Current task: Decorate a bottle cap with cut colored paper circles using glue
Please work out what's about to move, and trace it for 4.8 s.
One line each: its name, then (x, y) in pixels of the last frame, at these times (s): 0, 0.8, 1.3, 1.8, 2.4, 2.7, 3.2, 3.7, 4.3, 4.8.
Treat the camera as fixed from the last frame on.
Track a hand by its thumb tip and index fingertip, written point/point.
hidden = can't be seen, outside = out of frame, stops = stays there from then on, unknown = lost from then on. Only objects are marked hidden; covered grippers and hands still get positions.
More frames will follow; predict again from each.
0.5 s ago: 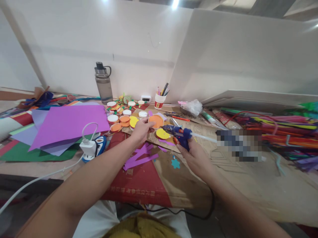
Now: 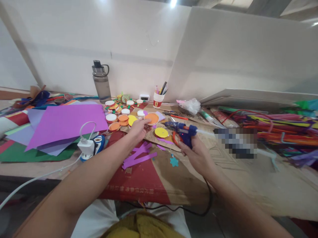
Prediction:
blue hot glue gun: (185, 132) (204, 138) stops
right hand: (180, 140)/(178, 135) (202, 135)/(210, 141) (173, 136)/(169, 137) (172, 134)/(169, 136) (169, 141)/(167, 142) (168, 137)/(165, 138) (168, 135)/(165, 136) (172, 131)/(170, 132) (165, 147)/(164, 146) (167, 150)/(165, 151)

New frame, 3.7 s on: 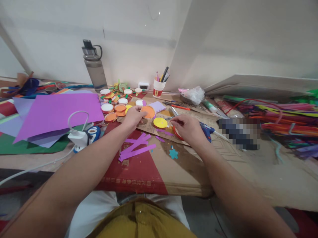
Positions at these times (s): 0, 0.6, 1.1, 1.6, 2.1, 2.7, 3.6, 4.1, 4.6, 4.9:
orange bottle cap: (148, 112) (147, 113) (149, 107) (154, 109) (158, 111) (158, 112) (157, 113) (155, 112) stops
short purple paper strip: (160, 139) (160, 139) (159, 139) (165, 120) (165, 119) (165, 119) (164, 121) stops
left hand: (148, 114)/(146, 110) (148, 114)/(145, 110) (150, 108)/(146, 107) (156, 109)/(150, 107) (160, 112)/(154, 109) (161, 114)/(154, 109) (163, 117)/(155, 110) (161, 117)/(152, 110) stops
right hand: (171, 122)/(169, 123) (163, 138)/(162, 138) (165, 142)/(163, 143) (166, 122)/(168, 125) (164, 118)/(169, 123) (164, 119)/(168, 124) (163, 120)/(167, 126) (165, 119)/(166, 123) (160, 119)/(164, 125) (167, 115)/(166, 124)

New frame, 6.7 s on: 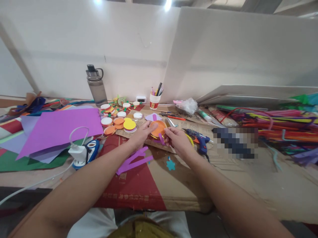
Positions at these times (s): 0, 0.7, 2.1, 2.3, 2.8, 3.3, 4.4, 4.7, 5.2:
orange bottle cap: (158, 129) (161, 124) (148, 117) (147, 116) (149, 118) (151, 120) stops
cap covered with yellow paper circle: (155, 136) (155, 136) (156, 126) (163, 121) (165, 118) (157, 122) stops
short purple paper strip: (161, 139) (163, 134) (150, 125) (150, 125) (151, 127) (155, 131) hidden hidden hidden
left hand: (158, 123)/(158, 126) (153, 118)/(155, 126) (142, 113)/(141, 118) (141, 112)/(140, 117) (144, 115)/(143, 119) (150, 118)/(148, 121) (152, 121)/(150, 121) (151, 122)/(149, 123) (152, 124)/(150, 121)
right hand: (163, 129)/(164, 135) (166, 126)/(167, 131) (155, 131)/(156, 125) (166, 119)/(163, 118) (172, 117)/(169, 114) (158, 130)/(156, 113) stops

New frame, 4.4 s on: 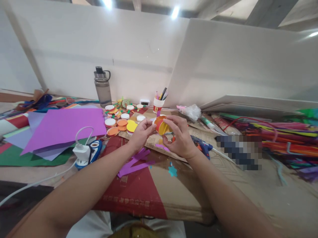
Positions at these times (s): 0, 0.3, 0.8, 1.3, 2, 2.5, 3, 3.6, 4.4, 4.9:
orange bottle cap: (159, 123) (159, 123) (158, 125) (158, 125) (158, 125) (157, 121) (156, 121) (157, 125) (157, 125) (161, 130)
cap covered with yellow paper circle: (163, 128) (163, 128) (161, 127) (162, 126) (162, 125) (152, 120) (152, 119) (161, 126) (166, 123) (165, 131)
left hand: (157, 124)/(155, 125) (157, 126)/(154, 126) (157, 127)/(155, 124) (158, 131)/(158, 117) (157, 129)/(158, 122) (150, 120)/(154, 115) (149, 119)/(153, 115) (161, 127)/(161, 122) (154, 122)/(156, 120) (160, 128)/(162, 122)
right hand: (166, 134)/(163, 120) (166, 134)/(163, 121) (165, 134)/(162, 119) (160, 135)/(165, 116) (160, 133)/(164, 115) (160, 131)/(165, 112) (163, 128)/(164, 116) (160, 132)/(161, 116) (165, 130)/(166, 114) (167, 121)/(163, 128)

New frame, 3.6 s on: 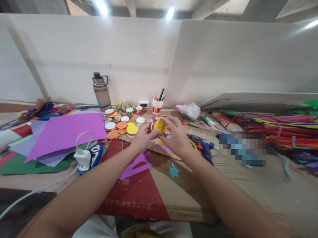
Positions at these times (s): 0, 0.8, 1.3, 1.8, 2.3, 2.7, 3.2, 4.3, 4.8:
cap covered with yellow paper circle: (160, 127) (164, 124) (164, 132) (163, 129) (162, 126) (161, 127) (161, 128) (158, 130) (159, 130)
left hand: (160, 129)/(160, 123) (152, 124)/(155, 122) (158, 129)/(160, 124) (155, 125)/(158, 122) (156, 127)/(156, 118) (156, 128)/(158, 119) (157, 128)/(159, 121) (154, 123)/(159, 127) (154, 123)/(159, 128)
right hand: (159, 134)/(159, 117) (164, 131)/(164, 115) (165, 122)/(162, 129) (158, 137)/(159, 121) (158, 131)/(160, 123) (156, 133)/(159, 123) stops

